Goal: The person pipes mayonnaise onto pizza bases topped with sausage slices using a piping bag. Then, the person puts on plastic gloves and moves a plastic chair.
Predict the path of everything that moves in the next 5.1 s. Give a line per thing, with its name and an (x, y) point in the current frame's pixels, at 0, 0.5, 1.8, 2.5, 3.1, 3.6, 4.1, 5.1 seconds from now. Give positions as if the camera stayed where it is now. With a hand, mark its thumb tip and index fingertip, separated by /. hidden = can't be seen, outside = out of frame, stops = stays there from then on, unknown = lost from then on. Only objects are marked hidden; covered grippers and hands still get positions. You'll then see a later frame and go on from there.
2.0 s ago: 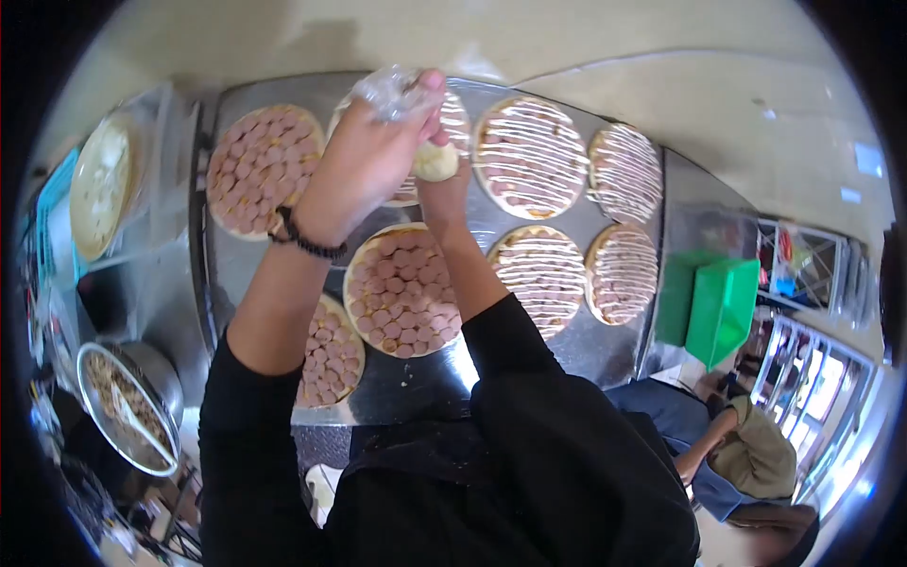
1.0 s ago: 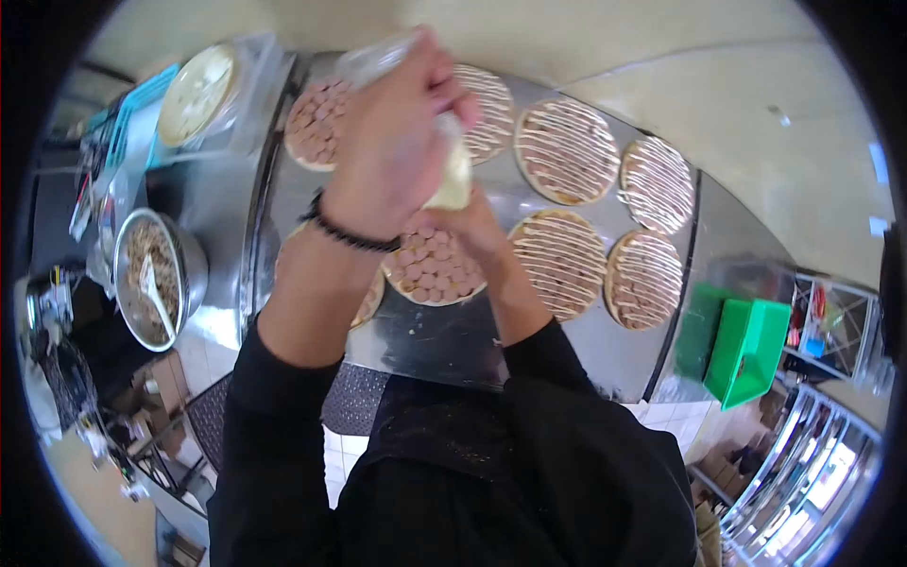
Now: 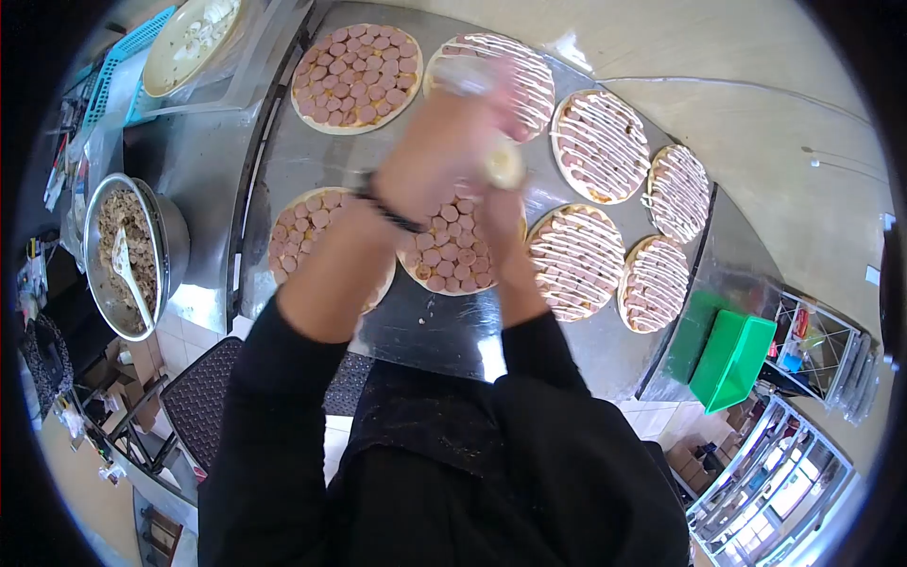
piping bag of mayonnaise: (502, 160) (419, 160) (523, 244) (497, 288) (396, 211) (224, 258) (222, 205) (224, 246)
left hand: (494, 70)/(499, 108) (440, 77)/(456, 106) (509, 181)/(508, 203) (497, 232)/(497, 256) (418, 253)/(431, 255) (117, 215)/(136, 233) (132, 165)/(154, 185) (131, 211)/(173, 220)
right hand: (472, 168)/(473, 155) (429, 187)/(433, 169) (480, 222)/(487, 200) (459, 267)/(466, 236) (423, 313)/(410, 258) (254, 263)/(265, 273) (246, 203)/(247, 196) (261, 241)/(266, 221)

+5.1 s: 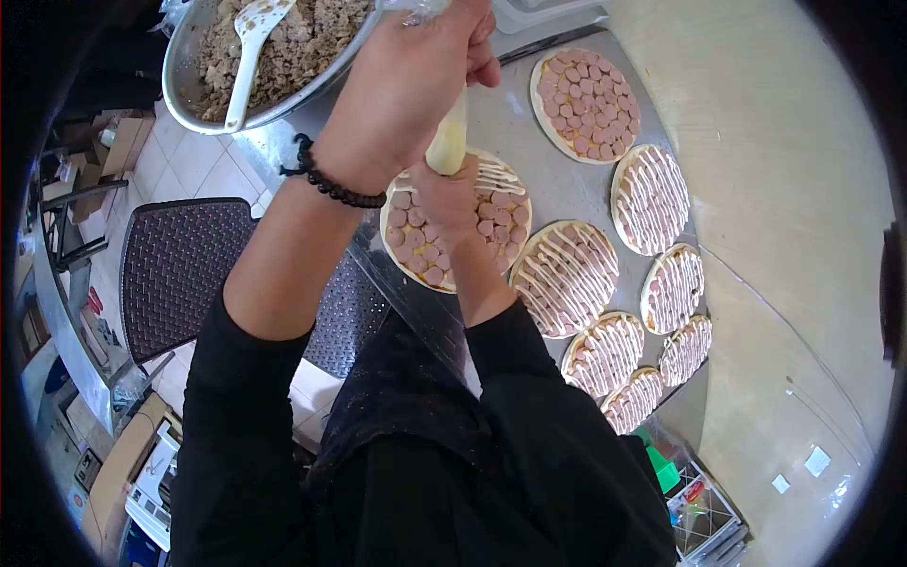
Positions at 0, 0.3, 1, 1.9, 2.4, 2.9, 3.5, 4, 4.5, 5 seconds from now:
piping bag of mayonnaise: (448, 139) (485, 166) (523, 211) (472, 229) (531, 282) (588, 220) (636, 331) (746, 70) (677, 18) (694, 55)
left hand: (506, 10)/(511, 80) (552, 53)/(539, 118) (540, 115)/(523, 163) (529, 143)/(523, 193) (569, 207)/(542, 250) (646, 235)/(610, 278) (731, 209)/(721, 257) unknown
right hand: (439, 158)/(452, 145) (448, 176)/(468, 146) (476, 198)/(484, 184) (465, 236)/(472, 221) (483, 260)/(484, 251) (508, 307)/(515, 261) (581, 348)/(572, 364) (688, 73)/(679, 78) (633, 22)/(631, 33) (658, 54)/(647, 59)

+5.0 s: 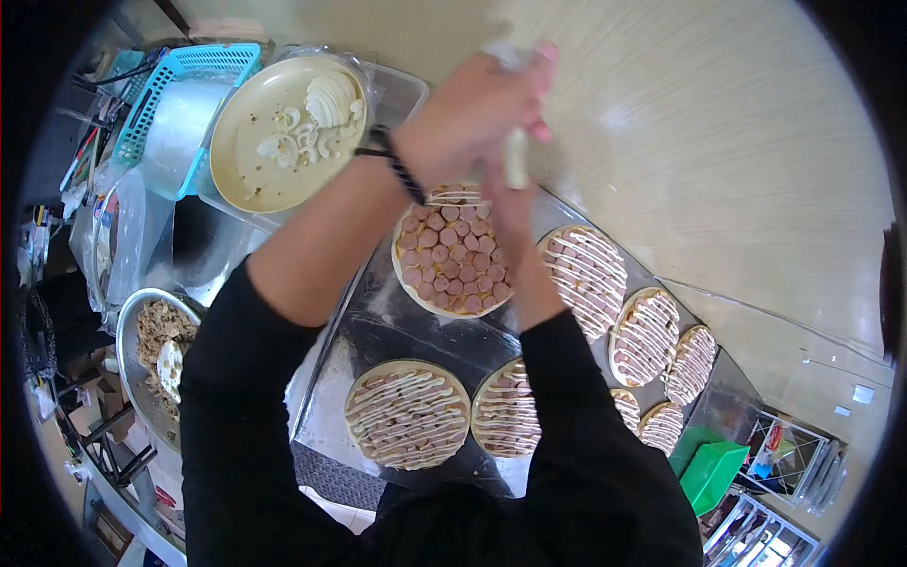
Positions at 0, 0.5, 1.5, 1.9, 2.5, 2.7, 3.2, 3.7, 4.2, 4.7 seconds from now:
piping bag of mayonnaise: (516, 156) (558, 203) hidden hidden (468, 238) (539, 276) (495, 267) (598, 471) outside outside
left hand: (551, 53)/(531, 104) (564, 87)/(550, 132) (514, 91)/(513, 149) (549, 144)/(539, 190) (544, 135)/(539, 197) (559, 185)/(538, 237) (560, 194)/(540, 241) (691, 475)/(648, 493) outside outside
right hand: (489, 158)/(483, 170) (510, 180)/(509, 187) (484, 223)/(496, 214) (511, 234)/(513, 225) (498, 258)/(498, 247) (503, 268)/(506, 259) (482, 279)/(479, 268) (535, 484)/(540, 427) outside outside

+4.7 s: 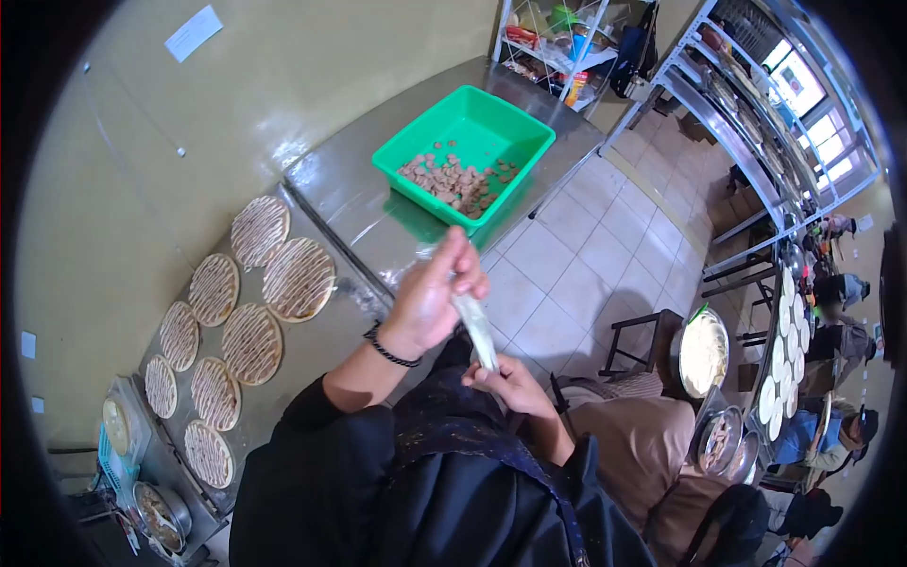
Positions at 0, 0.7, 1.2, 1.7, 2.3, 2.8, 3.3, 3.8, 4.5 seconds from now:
piping bag of mayonnaise: (475, 326) (657, 191) (665, 132) (655, 55) hidden hidden hidden hidden hidden
left hand: (449, 230)/(460, 263) (452, 153)/(449, 152) (444, 151)/(440, 153) (546, 36)/(546, 40) (700, 16)/(698, 20) (754, 71)/(740, 75) (794, 187)/(787, 193) (540, 468)/(535, 464) outside
right hand: (481, 371)/(473, 378) (642, 194)/(635, 199) (658, 138)/(656, 143) (642, 57)/(640, 61) (579, 33)/(574, 30) (619, 21)/(622, 19) (531, 40)/(523, 30) (243, 345)/(238, 350) outside

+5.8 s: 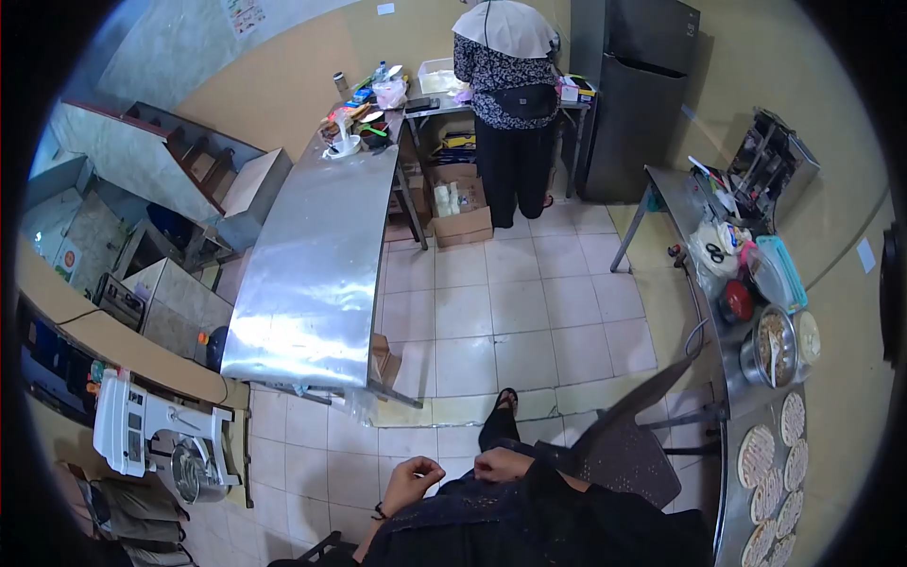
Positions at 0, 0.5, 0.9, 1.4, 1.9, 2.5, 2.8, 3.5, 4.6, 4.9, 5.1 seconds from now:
clear plastic glove: hidden hidden hidden hidden (727, 195) (732, 203) (732, 203) (757, 229) (590, 293) (525, 270) (521, 259)
left hand: (439, 470)/(436, 468) (446, 298)/(445, 299) (468, 204)/(462, 207) (552, 168)/(560, 166) (664, 167)/(666, 166) (729, 194)/(735, 195) (724, 199)/(731, 199) (731, 198)/(744, 197) (595, 273)/(604, 280) (557, 267)/(559, 274) (551, 260)/(551, 265)
right hand: (477, 477)/(480, 471) (506, 338)/(498, 342) (508, 245)/(503, 244) (581, 231)/(580, 235) (740, 209)/(741, 211) (730, 212)/(731, 213) (735, 209)/(733, 212) (772, 245)/(771, 238) (594, 269)/(586, 278) (553, 264)/(549, 270) (529, 256)/(529, 259)

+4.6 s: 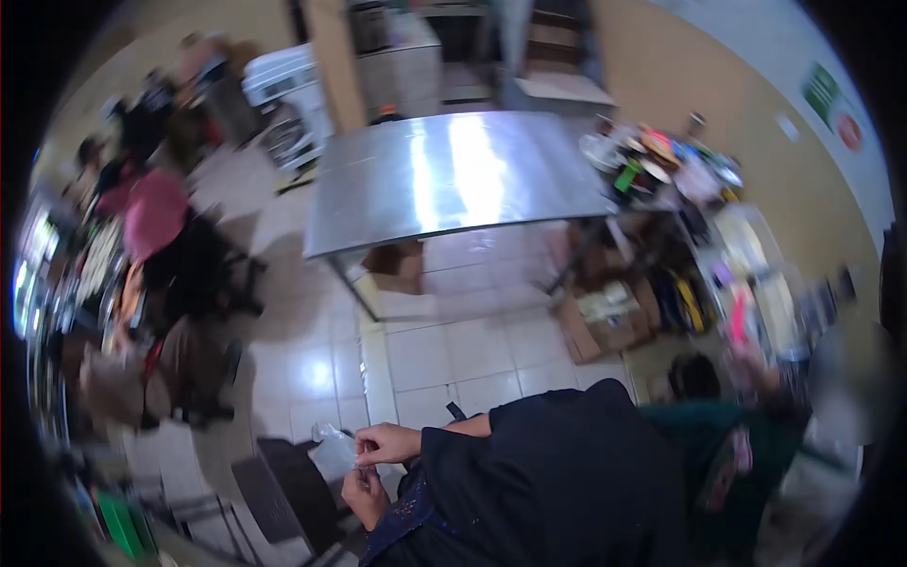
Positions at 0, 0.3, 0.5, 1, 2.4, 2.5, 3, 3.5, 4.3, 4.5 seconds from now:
clear plastic glove: (335, 452) (352, 378) (370, 375) (363, 383) (280, 453) (276, 452) (223, 394) (249, 352) (298, 399) (277, 392)
left hand: (371, 467)/(366, 477) (364, 418)/(357, 420) (371, 412)/(366, 411) (367, 386)/(365, 360) (246, 462)/(253, 462) (244, 457)/(242, 451) (179, 423)/(178, 411) (274, 393)/(271, 388) (311, 401)/(312, 406) (306, 400)/(313, 406)
right hand: (359, 462)/(362, 454) (358, 411)/(363, 409) (381, 387)/(383, 388) (380, 387)/(381, 393) (264, 421)/(274, 423) (264, 421)/(268, 422) (225, 332)/(231, 339) (278, 384)/(286, 379) (309, 379)/(317, 364) (315, 394)/(312, 396)

